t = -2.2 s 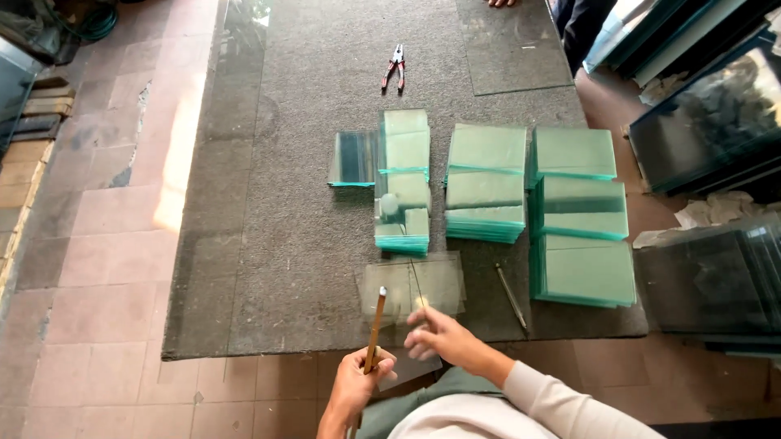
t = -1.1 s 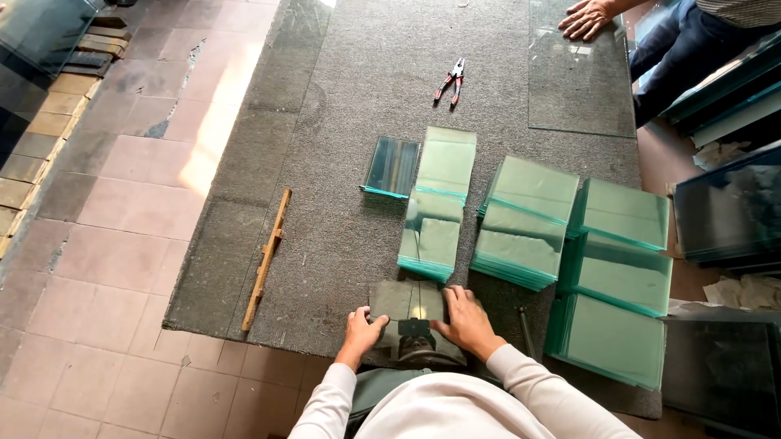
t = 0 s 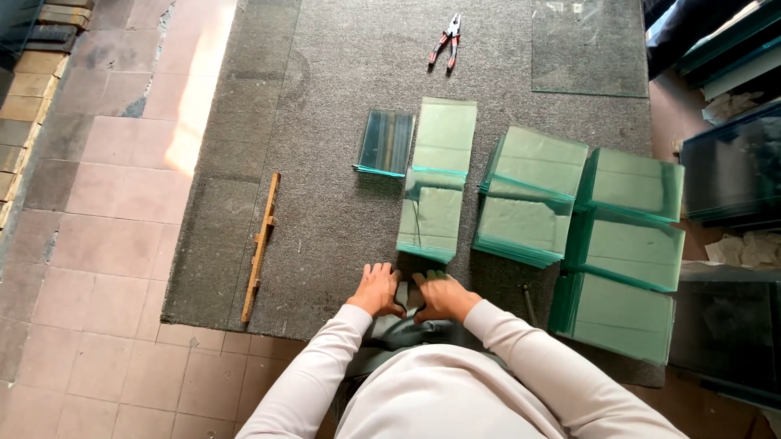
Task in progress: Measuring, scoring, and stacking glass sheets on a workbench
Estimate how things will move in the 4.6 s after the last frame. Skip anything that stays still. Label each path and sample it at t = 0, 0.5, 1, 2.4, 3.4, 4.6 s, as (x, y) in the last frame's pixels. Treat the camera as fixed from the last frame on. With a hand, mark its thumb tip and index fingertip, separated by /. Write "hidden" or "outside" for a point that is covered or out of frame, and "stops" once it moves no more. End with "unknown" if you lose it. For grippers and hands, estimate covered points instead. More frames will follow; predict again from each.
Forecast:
stack of small glass panes: (409, 301) (413, 313) (415, 295) (435, 298) (376, 294) (368, 125)
left hand: (405, 318)/(396, 280) (401, 332)/(398, 312) (405, 306)/(408, 279) (405, 289)/(403, 280) (318, 294)/(353, 281) (366, 120)/(352, 110)
right hand: (414, 325)/(417, 280) (420, 337)/(427, 312) (431, 309)/(430, 284) (476, 331)/(485, 278) (377, 300)/(393, 284) (372, 119)/(395, 112)

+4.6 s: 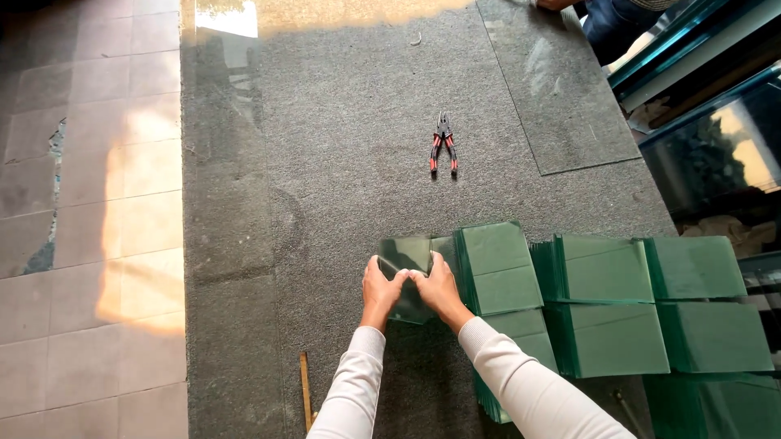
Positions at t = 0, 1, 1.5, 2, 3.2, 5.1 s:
wooden measuring stick: (306, 409) (306, 409) (306, 409) (306, 409) (306, 409) (432, 327)
left hand: (404, 273)/(377, 258) (398, 276)/(375, 262) (395, 265)/(374, 257) (394, 259)/(384, 257) (447, 230)/(431, 232) unknown
right hand: (413, 272)/(431, 252) (418, 279)/(446, 260) (415, 267)/(442, 255) (422, 256)/(442, 256) (437, 295)/(428, 294) outside

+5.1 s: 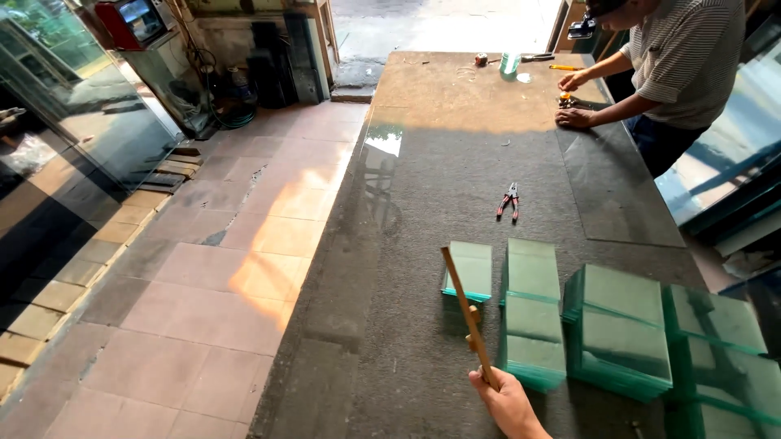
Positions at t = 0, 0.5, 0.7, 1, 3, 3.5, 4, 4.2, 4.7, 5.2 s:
wooden measuring stick: (472, 323) (486, 402) (475, 415) (478, 399) outside outside outside outside outside outside
pen-shaped metal glass cutter: (637, 430) (637, 430) (637, 430) (637, 430) outside outside outside outside outside (413, 380)
long clear glass strip: (354, 256) (367, 261) (377, 264) (390, 270) stops
right hand: (472, 372)/(480, 388) outside outside outside outside outside outside outside outside outside/(385, 416)

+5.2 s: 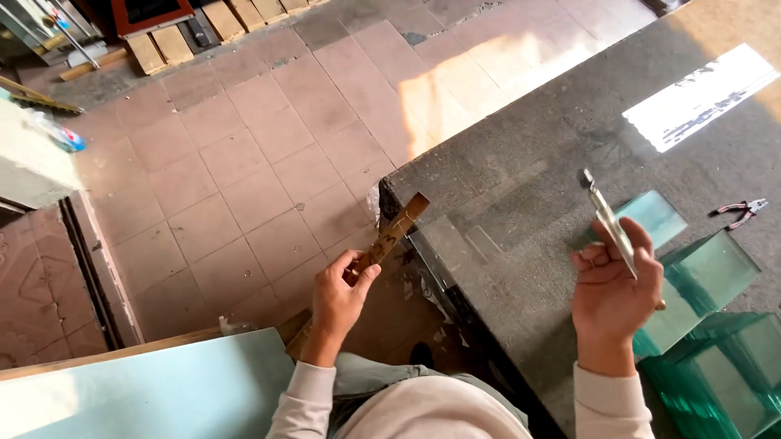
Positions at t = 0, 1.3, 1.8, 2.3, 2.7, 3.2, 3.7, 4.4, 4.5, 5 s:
wooden measuring stick: (376, 250) (395, 252) (394, 243) (392, 244) (392, 245) (428, 297) (426, 255) (432, 286) (444, 283) (390, 259)
pen-shaped metal glass cutter: (617, 234) (590, 228) (499, 196) (485, 197) (474, 205) (520, 264) (577, 295) (484, 276) (506, 273) (567, 247)
small clear glass pane: hidden hidden hidden hidden hidden hidden hidden (457, 276) (490, 294) (531, 297)
left hand: (379, 265)/(370, 265) (421, 233)/(412, 243) (423, 223)/(411, 237) (421, 222)/(410, 237) (421, 223)/(409, 237) (459, 273)/(442, 286) (439, 245)/(433, 253) (448, 295)/(445, 296) (461, 291)/(451, 294) (414, 238)/(405, 252)
right hand: (635, 254)/(620, 223) (594, 223)/(569, 219) (489, 192)/(480, 190) (468, 195)/(468, 198) (458, 203)/(460, 204) (497, 251)/(501, 256) (558, 290)/(548, 294) (480, 292)/(478, 295) (502, 291)/(502, 293) (555, 238)/(543, 239)

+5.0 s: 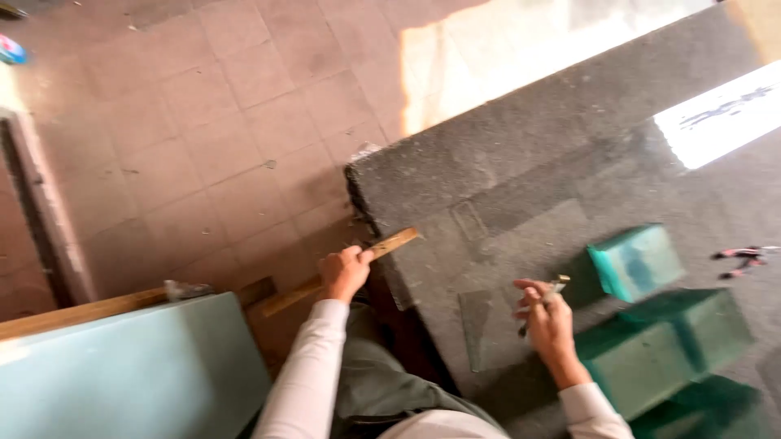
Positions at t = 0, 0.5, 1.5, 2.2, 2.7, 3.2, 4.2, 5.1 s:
wooden measuring stick: (342, 272) (348, 260) (377, 324) (384, 268) (392, 329) (350, 270) (346, 252) (387, 318)
pen-shaped metal glass cutter: (543, 302) (454, 215) (483, 305) (533, 370) (458, 333) (547, 319) (445, 219) (515, 323)
long clear glass strip: (580, 185) (580, 185) (580, 185) (599, 194) (581, 189) stops
small clear glass pane: hidden hidden hidden hidden (427, 331) (506, 336) (504, 328) (504, 328)
left hand: (374, 251)/(362, 264) (384, 241)/(369, 252) (411, 300)/(398, 313) (397, 275)/(393, 271) (406, 342)/(402, 335) (375, 257)/(363, 268) (384, 232)/(366, 244) (421, 309)/(396, 314)
right hand: (532, 289)/(518, 285) (438, 209)/(439, 208) (464, 284)/(471, 291) (529, 366)/(510, 367) (447, 354)/(441, 350) (540, 331)/(537, 327) (429, 215)/(431, 217) (490, 309)/(491, 316)

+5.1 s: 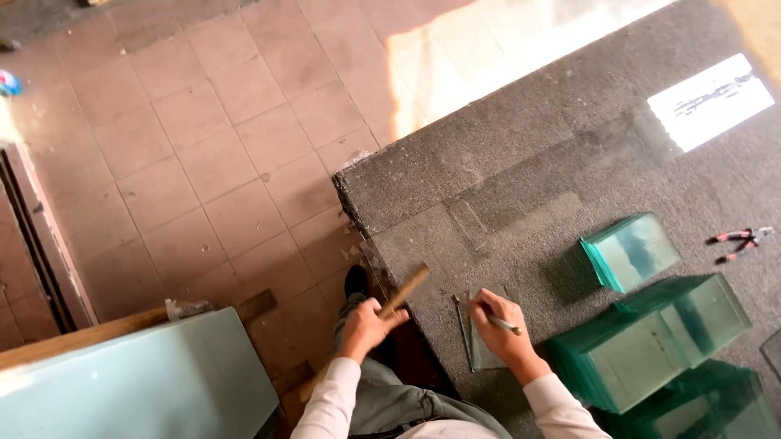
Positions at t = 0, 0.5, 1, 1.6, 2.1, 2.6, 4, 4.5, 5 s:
wooden measuring stick: (372, 323) (333, 291) (372, 327) (318, 267) (320, 265) (356, 226) hidden hidden hidden
pen-shaped metal glass cutter: (498, 321) (517, 354) (457, 321) (527, 278) (425, 211) (458, 201) hidden hidden hidden
long clear glass strip: (561, 185) (539, 187) (603, 187) stops
small clear glass pane: hidden hidden (446, 351) (461, 296) (461, 296) (461, 296) hidden hidden hidden
left hand: (406, 313)/(382, 318) (353, 284)/(353, 288) (393, 333)/(385, 335) (356, 243)/(345, 258) (357, 243)/(344, 254) (407, 201)/(390, 213) unknown
right hand: (472, 309)/(474, 315) (504, 348)/(489, 360) (451, 340)/(446, 339) (508, 269)/(498, 276) (408, 210)/(411, 211) (455, 193)/(461, 195) unknown

